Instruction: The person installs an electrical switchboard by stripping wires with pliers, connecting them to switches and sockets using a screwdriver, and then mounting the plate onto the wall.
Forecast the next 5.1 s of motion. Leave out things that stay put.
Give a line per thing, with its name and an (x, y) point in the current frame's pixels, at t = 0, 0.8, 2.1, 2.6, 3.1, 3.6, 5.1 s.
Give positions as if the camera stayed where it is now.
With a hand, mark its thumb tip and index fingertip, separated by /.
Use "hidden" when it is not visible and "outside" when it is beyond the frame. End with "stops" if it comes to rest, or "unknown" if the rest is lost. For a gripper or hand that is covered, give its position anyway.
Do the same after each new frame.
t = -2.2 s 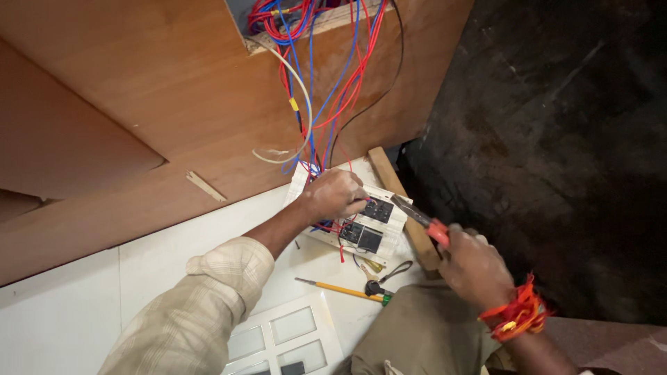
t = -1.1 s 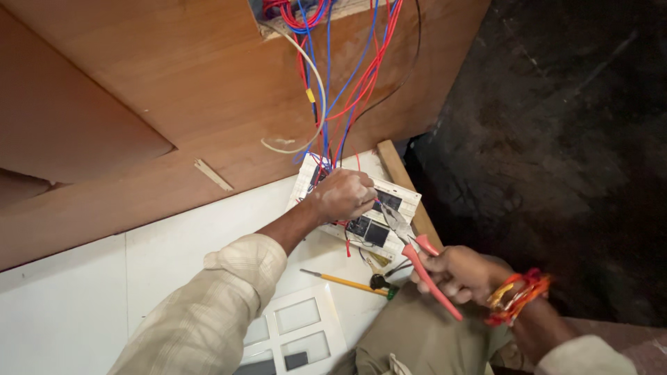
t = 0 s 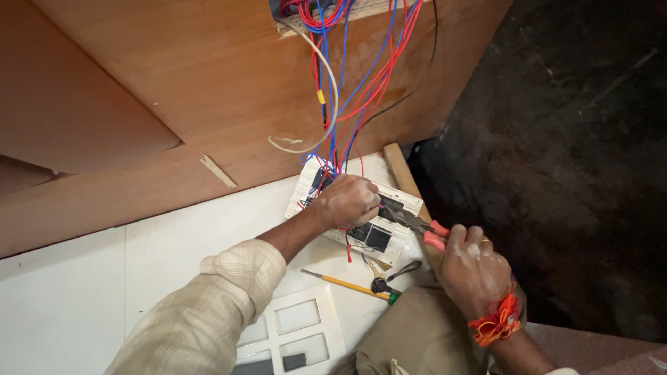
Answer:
white switchboard plate: (354, 210) (354, 210) (354, 210) (354, 210) (354, 210) (354, 210) (353, 249)
red-handled pliers: (425, 229) (431, 233) (421, 228) (410, 249) (337, 267) (344, 300) (344, 300)
red wire: (363, 170) (362, 171) (360, 171) (363, 168) (374, 178) (371, 171) (378, 166)
left hand: (376, 212)/(365, 208) (373, 214)/(363, 212) (372, 211)/(365, 208) (372, 203)/(365, 204) (384, 209)/(387, 197) (329, 245)/(333, 246) (335, 279)/(346, 259)
right hand: (432, 248)/(459, 247) (457, 262)/(467, 221) (445, 249)/(461, 230) (429, 275)/(441, 283) (349, 288)/(359, 271) (372, 283)/(380, 274) (380, 184)/(382, 178)

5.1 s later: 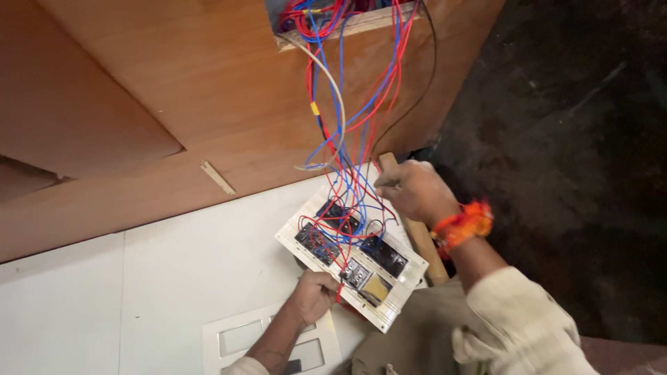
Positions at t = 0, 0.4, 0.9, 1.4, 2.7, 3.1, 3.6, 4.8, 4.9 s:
white switchboard plate: (351, 253) (348, 260) (337, 241) (336, 237) (346, 241) (349, 240) (339, 236) (333, 224) (332, 224)
red wire: (375, 172) (367, 189) (388, 188) (388, 184) (389, 199) (395, 194) (396, 187) (399, 178) (399, 183)
left hand: (333, 283)/(344, 263) (327, 292)/(338, 274) (324, 273)/(325, 261) (326, 276)/(339, 260) (330, 280)/(334, 264) (333, 273)/(339, 258) (331, 272)/(341, 255) (339, 273)/(331, 269) (339, 272)/(330, 271)
right hand: (378, 189)/(380, 184) (374, 211)/(369, 200) (387, 209)/(395, 201) (386, 195)/(394, 194) (392, 222)/(397, 210) (400, 219)/(403, 208) (395, 212)/(400, 203) (397, 207)/(403, 199) (399, 208)/(406, 202)

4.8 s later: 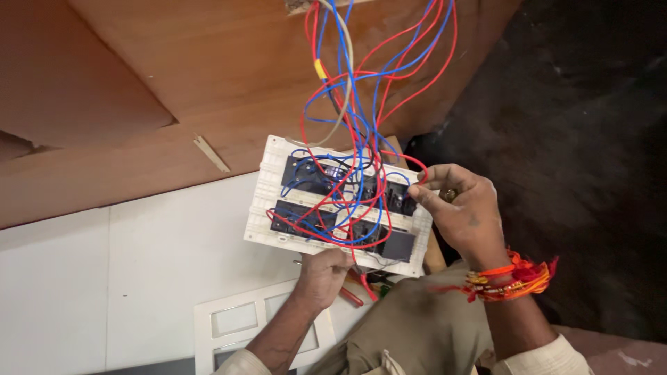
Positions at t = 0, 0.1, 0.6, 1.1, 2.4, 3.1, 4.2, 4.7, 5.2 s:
white switchboard plate: (340, 206) (338, 206) (340, 203) (345, 203) (349, 211) (323, 195) (313, 196) (315, 181) (315, 168)
yellow tester screwdriver: (447, 195) (448, 196) (448, 192) (469, 199) (456, 198) (402, 215) (367, 225) (392, 241) (389, 250)
red wire: (415, 161) (414, 167) (424, 166) (428, 156) (429, 172) (382, 184) (347, 193) (382, 196) (373, 203)
left hand: (341, 256)/(334, 253) (341, 255)/(333, 254) (358, 262)/(360, 261) (353, 259)/(354, 264) (326, 244)/(334, 214) (313, 241)/(325, 213) (331, 221)/(337, 215) (346, 228)/(348, 215) (351, 235)/(350, 216)
right hand: (412, 192)/(418, 185) (414, 193)/(420, 187) (420, 188)/(424, 185) (439, 206)/(445, 173) (424, 200)/(427, 196) (370, 212)/(383, 215) (346, 220)/(351, 221) (360, 224)/(367, 218) (361, 232)/(366, 222)

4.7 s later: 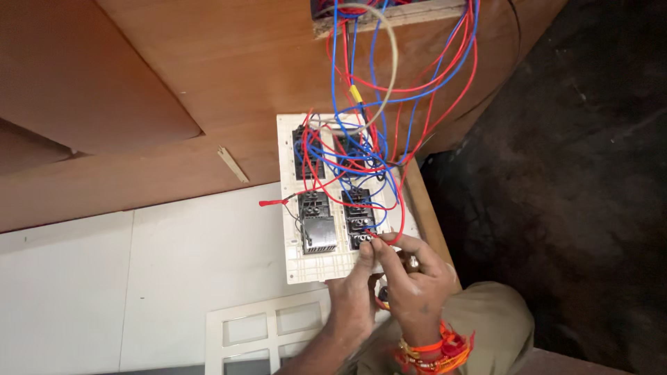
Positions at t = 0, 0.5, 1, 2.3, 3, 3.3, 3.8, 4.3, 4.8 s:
white switchboard plate: (333, 198) (334, 186) (340, 183) (312, 155) (311, 153) (312, 155) (310, 149) stops
yellow tester screwdriver: (411, 261) (408, 272) (410, 272) (430, 230) (411, 224) (406, 219) (389, 217) (394, 219) (368, 213)
red wire: (402, 217) (394, 225) (393, 215) (376, 200) stops
left hand: (364, 246)/(365, 233) (369, 254)/(368, 234) (380, 256)/(377, 234) (368, 245)/(357, 227) (368, 242)/(357, 225) (370, 240)/(358, 226) (366, 235)/(358, 221) (370, 230)/(362, 211) (367, 230)/(357, 212)
right hand: (379, 243)/(386, 237) (380, 252)/(386, 242) (383, 254)/(385, 246) (442, 236)/(476, 231) (409, 228)/(447, 218) (388, 216)/(416, 204) (376, 228)/(391, 217) (375, 222)/(392, 206) (366, 218)/(397, 219)

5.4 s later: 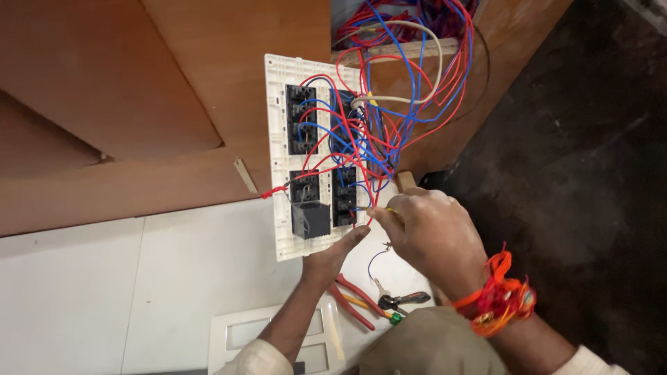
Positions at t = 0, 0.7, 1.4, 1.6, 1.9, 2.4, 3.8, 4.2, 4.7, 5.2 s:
white switchboard plate: (321, 158) (319, 155) (316, 151) (319, 151) (314, 152) (324, 148) stops
yellow tester screwdriver: (388, 211) (392, 208) (381, 205) (382, 205) (375, 205) (370, 207) (370, 213) (365, 212) stops
left hand: (365, 234)/(355, 221) (367, 228)/(355, 212) (364, 224)/(354, 208) (364, 226)/(354, 208) (359, 227)/(356, 215) (359, 228)/(359, 215) (356, 228)/(347, 215) stops
right hand: (374, 214)/(397, 216) (369, 207)/(386, 208) (365, 208)/(385, 204) (369, 212)/(384, 204) (368, 214)/(382, 204) (369, 218)/(387, 212) (380, 224)/(384, 213) (385, 231)/(383, 206) (383, 231)/(382, 211) (380, 225)/(385, 209)

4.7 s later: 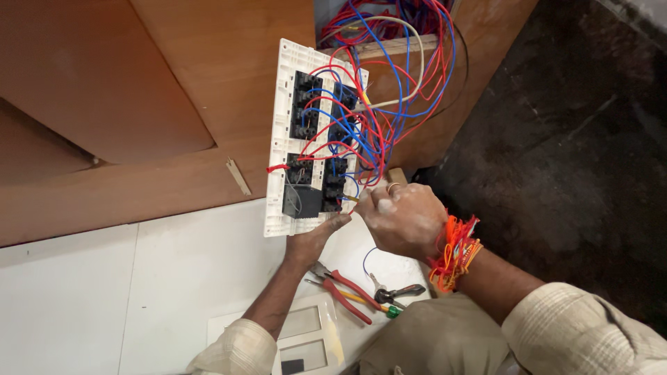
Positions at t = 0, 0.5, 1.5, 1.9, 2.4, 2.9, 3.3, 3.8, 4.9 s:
white switchboard plate: (316, 142) (319, 139) (320, 142) (322, 145) (320, 143) (322, 162) (334, 192) (331, 219) (346, 174)
yellow tester screwdriver: (354, 199) (355, 196) (359, 198) (356, 199) (366, 202) (398, 252) (409, 234) (406, 237) (419, 212)
left hand: (347, 218)/(339, 207) (344, 218)/(337, 207) (346, 216)/(335, 204) (344, 217)/(336, 206) (341, 215)/(332, 207) (355, 231)/(346, 218) (369, 272)/(364, 254) (329, 224)/(308, 202) (379, 137)/(366, 144)
right hand: (374, 216)/(372, 198) (369, 209)/(374, 195) (370, 213)/(375, 198) (366, 211)/(377, 200) (358, 198)/(368, 206) (381, 242)/(389, 242) (391, 238)/(384, 242) (396, 242)/(397, 244) (412, 212)/(420, 205)

